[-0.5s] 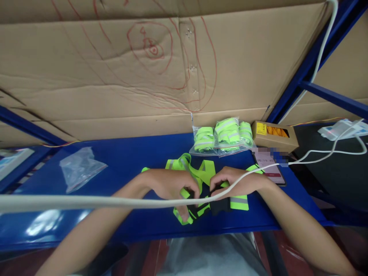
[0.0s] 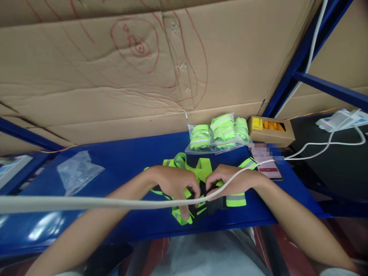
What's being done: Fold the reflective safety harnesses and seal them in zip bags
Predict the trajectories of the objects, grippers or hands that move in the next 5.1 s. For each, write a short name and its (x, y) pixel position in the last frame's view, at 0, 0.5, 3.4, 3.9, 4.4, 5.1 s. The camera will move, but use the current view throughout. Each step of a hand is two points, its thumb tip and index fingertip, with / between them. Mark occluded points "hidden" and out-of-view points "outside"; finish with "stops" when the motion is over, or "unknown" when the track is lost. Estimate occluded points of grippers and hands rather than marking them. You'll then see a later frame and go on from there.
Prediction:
neon green reflective safety harness: (198, 188) (199, 189) (127, 134) (136, 176) (153, 194) (156, 195)
left hand: (188, 225)/(195, 211) (197, 200)/(203, 174) (33, 117)/(46, 110) (86, 220)/(78, 217) (123, 262)/(119, 271) (129, 252)/(119, 257)
right hand: (206, 203)/(208, 198) (202, 187)/(207, 187) (220, 152)/(215, 148) (211, 124)/(206, 121) (181, 129)/(178, 129) (145, 207)/(140, 199)

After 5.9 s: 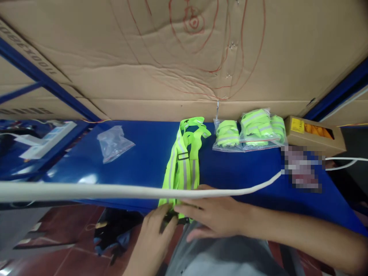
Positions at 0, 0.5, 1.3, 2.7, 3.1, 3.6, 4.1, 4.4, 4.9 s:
neon green reflective safety harness: (184, 169) (189, 173) (192, 175) (189, 171) (186, 174) (190, 184) (207, 185) (211, 184) (207, 187)
left hand: (171, 223)/(177, 216) (181, 231)/(181, 209) (185, 233)/(195, 218) (190, 217)/(185, 202) (187, 216)/(189, 206) (194, 181)/(200, 165) (186, 147)/(186, 135) (179, 136)/(180, 133) (221, 202)/(230, 181)
right hand: (184, 243)/(174, 211) (196, 238)/(190, 200) (202, 247)/(194, 214) (207, 201)/(200, 189) (202, 228)/(198, 197) (221, 225)/(206, 221) (248, 226)/(227, 223) (251, 229)/(231, 227) (249, 234)/(234, 231)

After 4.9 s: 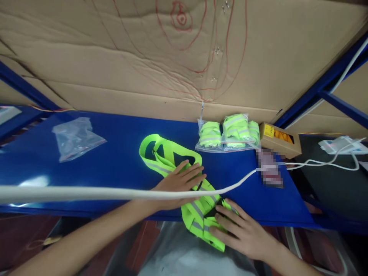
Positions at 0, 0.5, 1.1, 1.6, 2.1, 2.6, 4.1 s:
neon green reflective safety harness: (187, 186) (192, 182) (194, 182) (193, 186) (198, 178) (200, 175) (193, 167)
left hand: (200, 201)/(210, 180) (202, 186)/(213, 176) (203, 232)/(205, 225) (211, 239)/(208, 240) (210, 236)/(214, 225) (210, 195)/(219, 185) (206, 175)/(211, 169)
right hand: (224, 230)/(211, 228) (210, 231)/(208, 223) (222, 231)/(209, 227) (221, 246)/(216, 246) (224, 236)/(216, 232) (223, 231)/(213, 220) (195, 200)/(199, 190)

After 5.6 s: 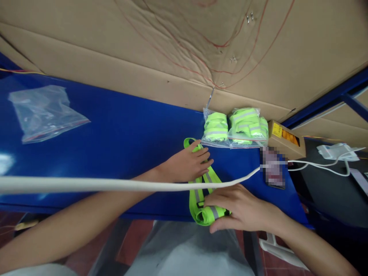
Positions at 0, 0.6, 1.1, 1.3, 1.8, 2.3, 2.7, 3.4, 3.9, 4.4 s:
neon green reflective safety harness: (203, 186) (201, 181) (202, 177) (202, 177) (206, 177) (204, 175) (202, 176) (204, 176) (203, 174) (209, 186)
left hand: (207, 172)/(214, 163) (208, 171)/(212, 163) (194, 205)/(185, 202) (197, 213)/(190, 221) (203, 209)/(194, 216) (201, 202)/(202, 191) (205, 210)/(200, 197) (189, 189)/(198, 178) (200, 159)/(205, 156) (204, 172)/(210, 175)
right hand: (209, 235)/(205, 206) (201, 194)/(198, 186) (206, 189)/(199, 181) (208, 185)/(200, 182) (212, 207)/(202, 184) (209, 217)/(200, 192) (207, 227)/(199, 193) (206, 209)/(201, 189) (206, 204)/(203, 189) (206, 190)/(201, 185)

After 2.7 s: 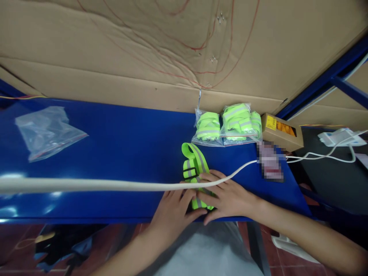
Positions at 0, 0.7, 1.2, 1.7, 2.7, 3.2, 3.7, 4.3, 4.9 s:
neon green reflective safety harness: (197, 176) (197, 176) (197, 174) (203, 186) (201, 195) (201, 194) (202, 197) (202, 198) (206, 200)
left hand: (203, 209)/(196, 197) (182, 191)/(191, 179) (194, 160)/(199, 156) (198, 172)/(205, 175) (200, 196)/(200, 169) (202, 191)/(198, 159) (206, 202)/(203, 174) (205, 204)/(205, 179) (207, 200)/(206, 177)
right hand: (204, 226)/(195, 194) (202, 209)/(196, 190) (202, 203)/(198, 189) (199, 190)/(195, 185) (194, 176)/(196, 175) (195, 162)/(203, 163) (209, 200)/(210, 172) (208, 185)/(204, 170) (206, 206)/(205, 174)

